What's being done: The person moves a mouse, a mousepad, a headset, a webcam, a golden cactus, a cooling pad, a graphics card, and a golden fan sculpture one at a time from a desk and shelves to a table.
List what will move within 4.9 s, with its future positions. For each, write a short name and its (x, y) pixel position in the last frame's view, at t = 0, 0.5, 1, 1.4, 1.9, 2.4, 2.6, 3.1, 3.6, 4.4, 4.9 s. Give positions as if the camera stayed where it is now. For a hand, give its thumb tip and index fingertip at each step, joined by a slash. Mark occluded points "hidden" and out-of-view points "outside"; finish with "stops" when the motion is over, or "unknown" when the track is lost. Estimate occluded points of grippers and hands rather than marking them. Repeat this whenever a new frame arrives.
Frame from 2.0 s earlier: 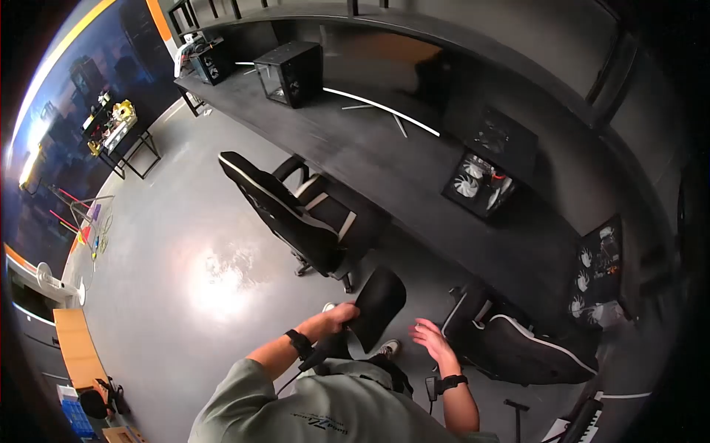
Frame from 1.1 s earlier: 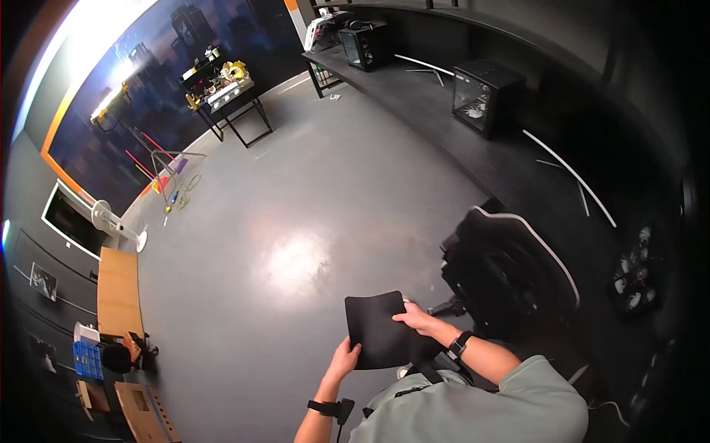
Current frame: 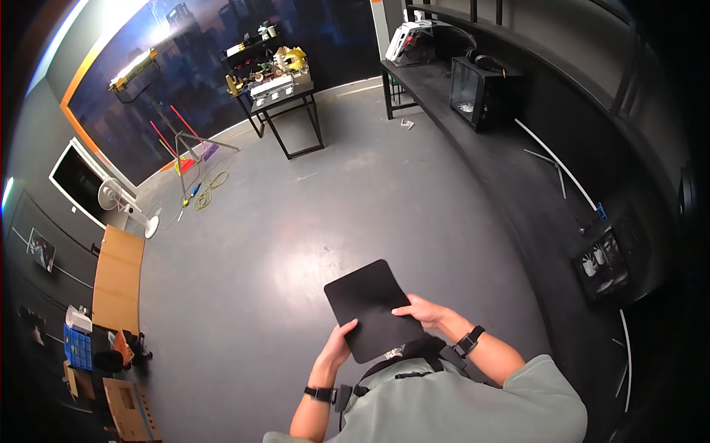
black mousepad: (373, 309) (357, 179) (324, 128) (310, 102) (311, 84) (307, 79) (304, 79) (299, 83) stops
left hand: (359, 324)/(364, 317) (347, 193)/(348, 192) (320, 139)/(321, 140) (305, 109)/(308, 111) (305, 96)/(307, 99) (302, 91)/(304, 92) (299, 91)/(301, 92) (297, 93)/(296, 96) stops
right hand: (395, 313)/(384, 303) (370, 182)/(365, 182) (336, 130)/(333, 136) (319, 103)/(317, 106) (318, 85)/(316, 88) (314, 78)/(313, 79) (311, 77)/(310, 79) (308, 81)/(311, 83) (314, 88)/(314, 88) (316, 90)/(316, 89) (322, 88)/(324, 89)

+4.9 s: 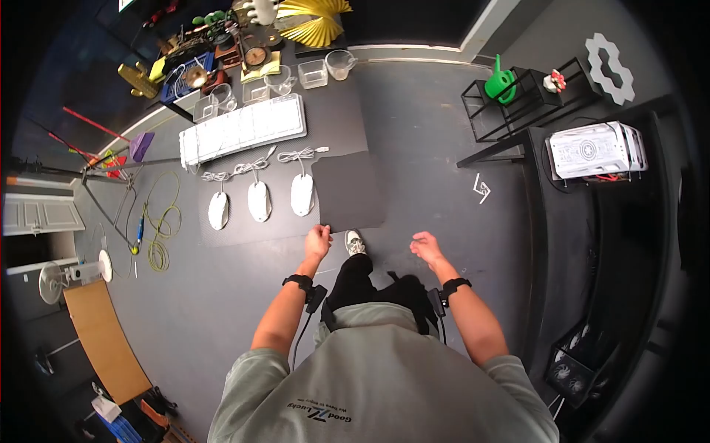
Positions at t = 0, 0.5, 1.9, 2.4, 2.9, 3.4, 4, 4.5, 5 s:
black headset: (599, 377) (599, 377) (599, 377) (599, 377) (598, 379) (590, 388) (514, 392) (460, 372) (434, 303)
left hand: (328, 226)/(328, 233) (323, 222)/(320, 231) (581, 377)/(581, 373) (610, 387)/(613, 365) (601, 380)/(608, 370) (584, 397)/(589, 382) (499, 415)/(487, 401) (450, 400)/(434, 387) (427, 339)/(404, 326)
right hand: (413, 244)/(413, 237) (455, 328)/(455, 324) (441, 421)/(441, 419) (526, 426)/(528, 424) (589, 413)/(594, 411) (589, 408)/(597, 398) (518, 416)/(549, 389) (482, 397)/(501, 361) (472, 335)/(485, 277)

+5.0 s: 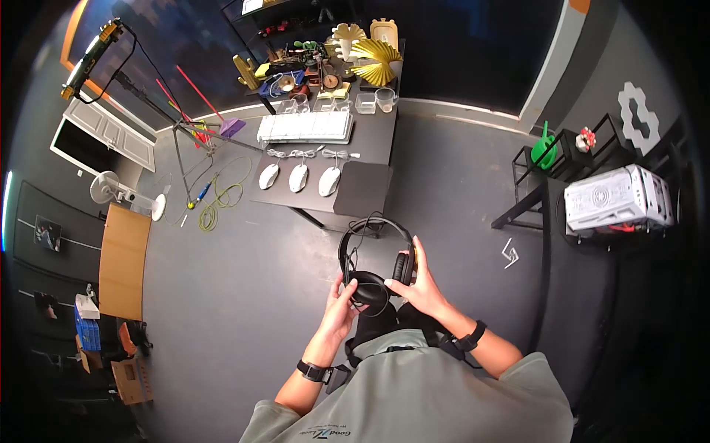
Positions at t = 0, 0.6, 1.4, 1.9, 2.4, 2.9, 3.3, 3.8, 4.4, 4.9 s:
black headset: (377, 262) (376, 173) (372, 137) (370, 133) (367, 139) hidden hidden hidden hidden hidden
left hand: (355, 282)/(347, 275) (357, 182)/(355, 184) (361, 139)/(347, 140) (340, 163)/(335, 169) (338, 274)/(337, 275) (423, 400)/(420, 397) (420, 421)/(416, 419) outside outside outside
right hand: (390, 285)/(419, 239) (379, 181)/(406, 159) (378, 131)/(395, 133) (376, 129)/(388, 136) (378, 134)/(389, 151) (324, 254)/(331, 255) (300, 345)/(304, 342) (280, 403)/(282, 400) outside outside

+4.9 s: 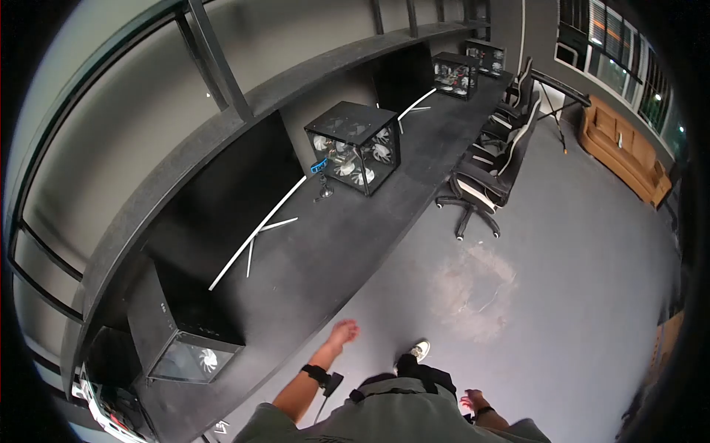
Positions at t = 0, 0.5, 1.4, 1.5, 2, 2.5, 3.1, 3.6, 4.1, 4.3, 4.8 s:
blue webcam on black stand: (321, 174) (321, 174) (327, 176) (340, 186) (465, 402) outside outside hidden hidden hidden hidden
left hand: (354, 323)/(357, 321) (335, 220)/(333, 220) (329, 169)/(322, 168) (341, 180)/(334, 178) (479, 382)/(478, 380) outside outside unknown
right hand: (468, 388)/(464, 391) (474, 315)/(473, 315) (444, 377)/(445, 379) (444, 379)/(445, 380) (458, 436)/(469, 430) outside outside unknown

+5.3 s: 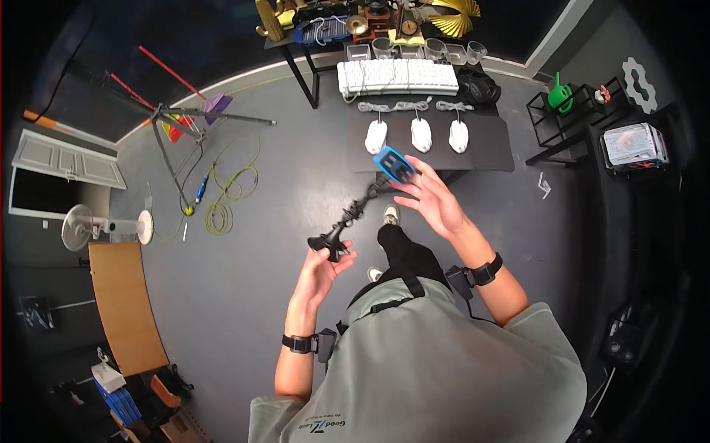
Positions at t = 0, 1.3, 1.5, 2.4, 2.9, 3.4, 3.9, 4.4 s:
blue webcam on black stand: (367, 197) (421, 103) (404, 106) (400, 112) stops
left hand: (324, 248)/(334, 235) (314, 105)/(327, 108) (288, 117)/(301, 119) (252, 127)/(264, 126) (239, 131)/(251, 129) (231, 92)/(240, 92) (249, 33)/(254, 35) (269, 8)/(267, 3)
right hand: (427, 173)/(406, 162) (411, 75)/(426, 79) (383, 85)/(399, 85) (378, 81)/(387, 69) (316, 100)/(318, 99) (304, 77)/(306, 76) (309, 47)/(312, 46) (307, 60)/(310, 59)

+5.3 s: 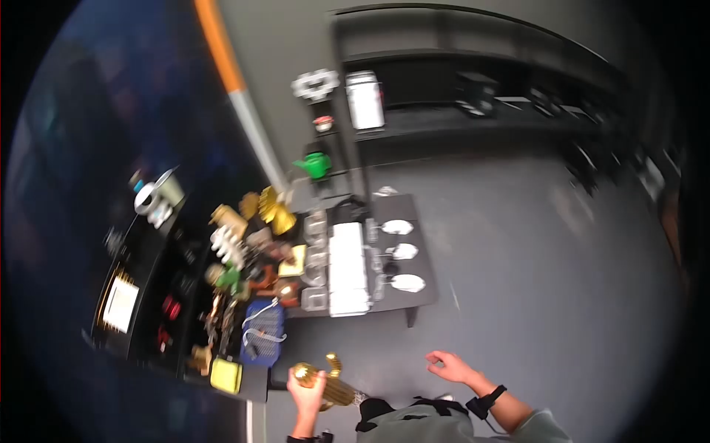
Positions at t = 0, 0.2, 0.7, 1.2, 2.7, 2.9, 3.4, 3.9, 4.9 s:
golden cactus: (325, 384) (456, 363) (555, 314) (592, 261) (617, 165) (620, 166) (626, 156) (629, 153) (639, 151)
left hand: (323, 373)/(309, 371) (462, 349)/(453, 343) (573, 285)/(569, 285) (594, 242)/(591, 247) (614, 154)/(613, 155) (616, 156)/(614, 156) (622, 148)/(621, 149) (625, 147)/(624, 148) (637, 143)/(636, 145)
right hand: (429, 366)/(430, 357) (491, 381)/(495, 357) (564, 333)/(564, 319) (597, 261)/(598, 261) (623, 163)/(621, 164) (635, 165)/(632, 165) (636, 151)/(636, 153) (638, 145)/(638, 147) (646, 147)/(647, 149)

